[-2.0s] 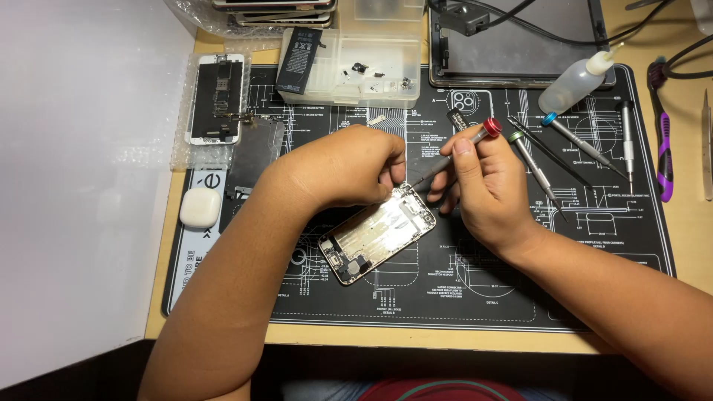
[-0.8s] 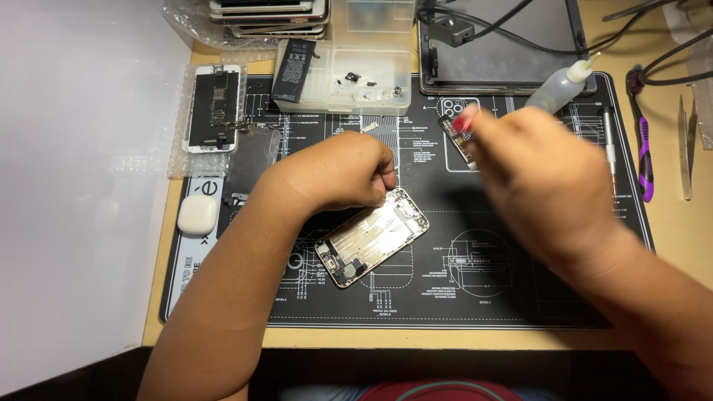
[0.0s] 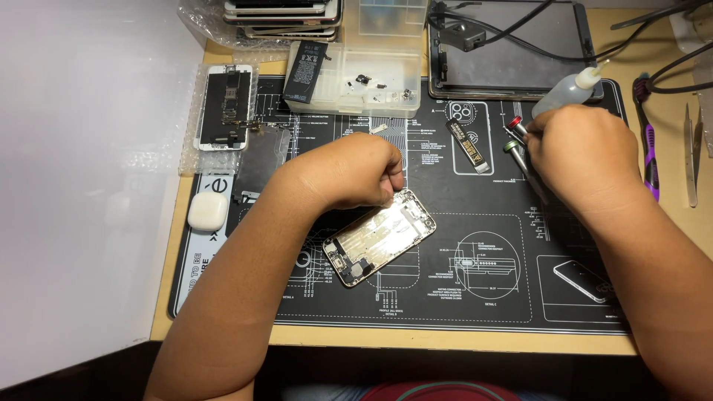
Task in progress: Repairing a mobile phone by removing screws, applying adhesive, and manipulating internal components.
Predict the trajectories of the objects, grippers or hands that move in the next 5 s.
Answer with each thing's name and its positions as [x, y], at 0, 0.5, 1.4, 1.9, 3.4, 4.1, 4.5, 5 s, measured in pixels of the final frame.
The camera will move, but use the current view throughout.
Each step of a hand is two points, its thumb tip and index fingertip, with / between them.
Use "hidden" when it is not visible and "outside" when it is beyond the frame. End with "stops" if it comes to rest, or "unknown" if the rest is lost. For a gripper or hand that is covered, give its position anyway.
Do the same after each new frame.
open phone housing: [380, 238] [379, 239] [377, 242] [379, 242] [362, 231] [404, 224] [410, 221] [409, 227]
translucent squeeze bottle: [566, 94] [566, 94] [567, 94] [499, 137] [446, 168] [481, 128] [496, 157] [488, 173]
left hand: [379, 193]/[393, 194] [375, 204]/[369, 204] [372, 209]/[356, 206] [364, 234]/[370, 211] [362, 204]/[375, 217] [406, 202]/[425, 191] [408, 201]/[443, 183] [407, 205]/[440, 186]
right hand: [535, 137]/[532, 142] [540, 118]/[611, 140] [549, 106]/[594, 98] [483, 153]/[505, 125] [449, 170]/[442, 149] [481, 155]/[501, 111] [495, 177]/[509, 144] [496, 195]/[483, 163]

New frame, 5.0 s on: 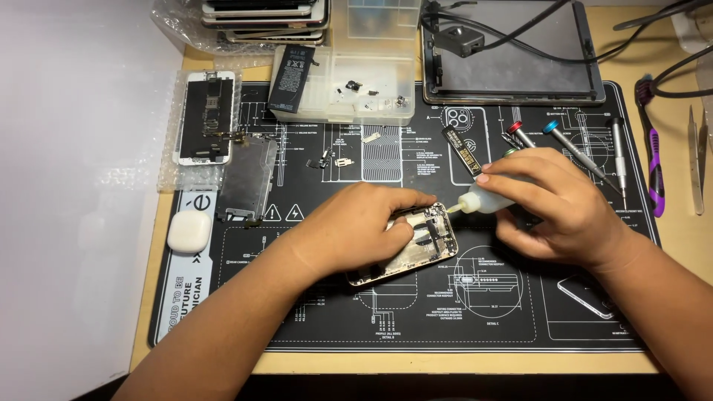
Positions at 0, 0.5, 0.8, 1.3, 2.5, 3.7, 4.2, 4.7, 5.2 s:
translucent squeeze bottle: [490, 197] [484, 198] [481, 198] [480, 198] [487, 195] [484, 196] [486, 197] [577, 119] [565, 105]
right hand: [496, 211]/[482, 178] [491, 211]/[474, 186] [489, 209]/[469, 188] [485, 213]/[467, 188] [496, 209]/[475, 183] [494, 211]/[470, 186] [496, 211]/[475, 183] [566, 133]/[615, 94] [561, 117]/[596, 85]

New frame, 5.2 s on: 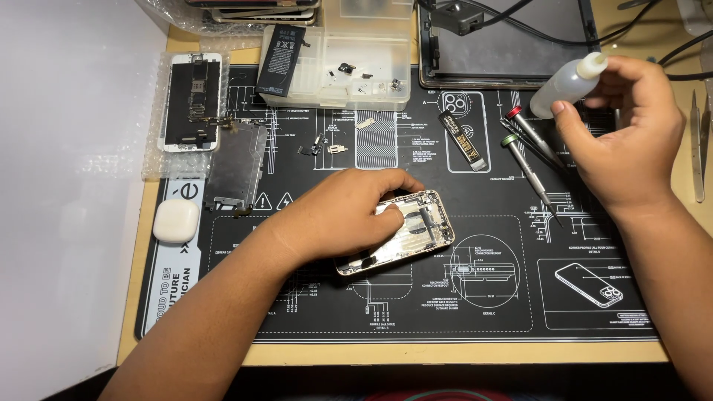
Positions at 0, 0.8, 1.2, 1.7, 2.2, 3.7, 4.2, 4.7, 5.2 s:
red-capped screwdriver: [539, 139] [539, 139] [539, 139] [539, 139] [539, 139] [539, 139] [521, 132] [561, 143] [519, 202]
translucent squeeze bottle: [566, 87] [541, 85] stops
green-capped screwdriver: [531, 176] [531, 176] [531, 176] [514, 166] hidden [518, 159] stops
left hand: [391, 212]/[422, 189] [391, 212]/[420, 190] [393, 209]/[422, 190] [390, 209]/[419, 195] [392, 211]/[417, 201] [391, 211]/[418, 201] [391, 212]/[417, 202] [394, 211]/[419, 205] [402, 200]/[414, 200]
right hand: [562, 100]/[599, 65] [553, 105]/[603, 45] [545, 154]/[552, 154] [512, 174]/[520, 157] [464, 177]/[465, 137] [549, 142]/[550, 129] [530, 140]/[536, 136] [562, 145]/[575, 131] [530, 213]/[523, 202]

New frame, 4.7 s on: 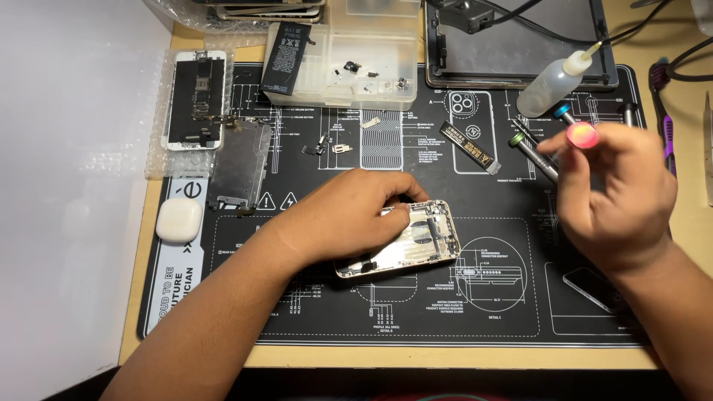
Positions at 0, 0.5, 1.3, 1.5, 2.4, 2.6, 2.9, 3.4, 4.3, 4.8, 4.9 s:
red-capped screwdriver: [580, 145] [538, 207] [508, 217] [500, 217] [503, 214] [505, 208] [509, 197] [506, 198] [510, 223] stops
left hand: [399, 212]/[424, 206] [408, 201]/[419, 201] [404, 198]/[416, 201] [403, 198]/[416, 199] [406, 196]/[416, 197] [405, 195]/[418, 197] [407, 194]/[417, 195] [404, 195]/[417, 195] [411, 196]/[421, 200] [403, 195]/[421, 199] [400, 196]/[418, 200]
right hand: [573, 147]/[587, 132] [540, 216]/[532, 204] [503, 223]/[496, 228] [501, 224]/[494, 214] [509, 220]/[487, 211] [507, 212]/[488, 207] [510, 198]/[494, 195] [507, 198]/[490, 195] [498, 222]/[484, 214] stops

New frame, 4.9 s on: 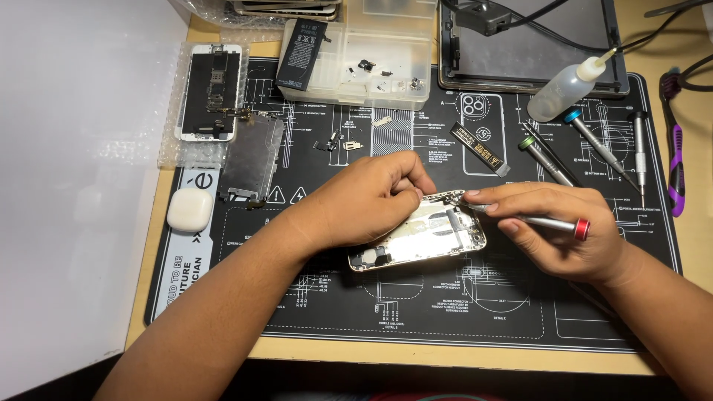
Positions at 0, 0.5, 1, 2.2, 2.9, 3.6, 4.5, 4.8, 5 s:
open phone housing: [418, 232] [419, 233] [420, 232] [419, 239] [417, 245] [416, 246] [421, 254] [415, 254] [415, 254]
red-capped screwdriver: [528, 218] [524, 227] [524, 227] [597, 240] [511, 239] [552, 225] [524, 230] [514, 233] [516, 232]
small flex cable with metal bracket: hidden hidden hidden [445, 211] [446, 214] [495, 186] [467, 191] [459, 197] [459, 198]
left hand: [410, 195]/[427, 199] [410, 197]/[422, 202] [417, 199]/[428, 201] [426, 211]/[432, 209] [422, 219]/[433, 216] [412, 216]/[437, 214] [416, 228]/[402, 223] [367, 164]/[359, 172] [373, 147]/[365, 157]
right hand: [503, 223]/[489, 215] [499, 233]/[484, 220] [497, 233]/[484, 222] [569, 242]/[531, 211] [465, 222]/[463, 209] [504, 194]/[505, 185] [493, 208]/[494, 194] [492, 208]/[484, 195] [497, 209]/[484, 194]

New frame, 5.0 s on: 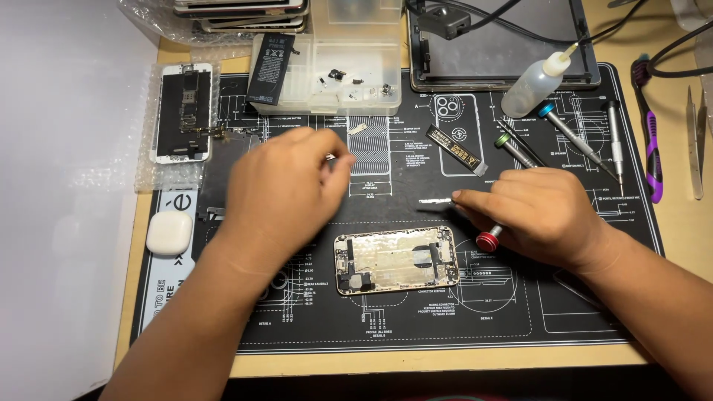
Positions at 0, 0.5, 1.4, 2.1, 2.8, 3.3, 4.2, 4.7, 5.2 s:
red-capped screwdriver: [494, 233] [484, 242] [503, 236] [502, 234] [490, 247] [485, 262] [485, 265] [486, 272] [487, 274]
small flex cable with metal bracket: [436, 202] [430, 210] [407, 179] [369, 142] [376, 152] [378, 153] stops
left hand: [346, 158]/[339, 167] [412, 211]/[410, 208] [382, 175]/[385, 185] [340, 143]/[341, 152] [350, 152]/[349, 163] [351, 153]/[349, 165] [352, 152]/[353, 160] stops
right hand: [473, 211]/[460, 196] [462, 215]/[451, 200] [465, 216]/[463, 197] [464, 215]/[463, 199] [458, 233]/[449, 221] [457, 306]/[440, 231] [454, 298]/[449, 235] stops

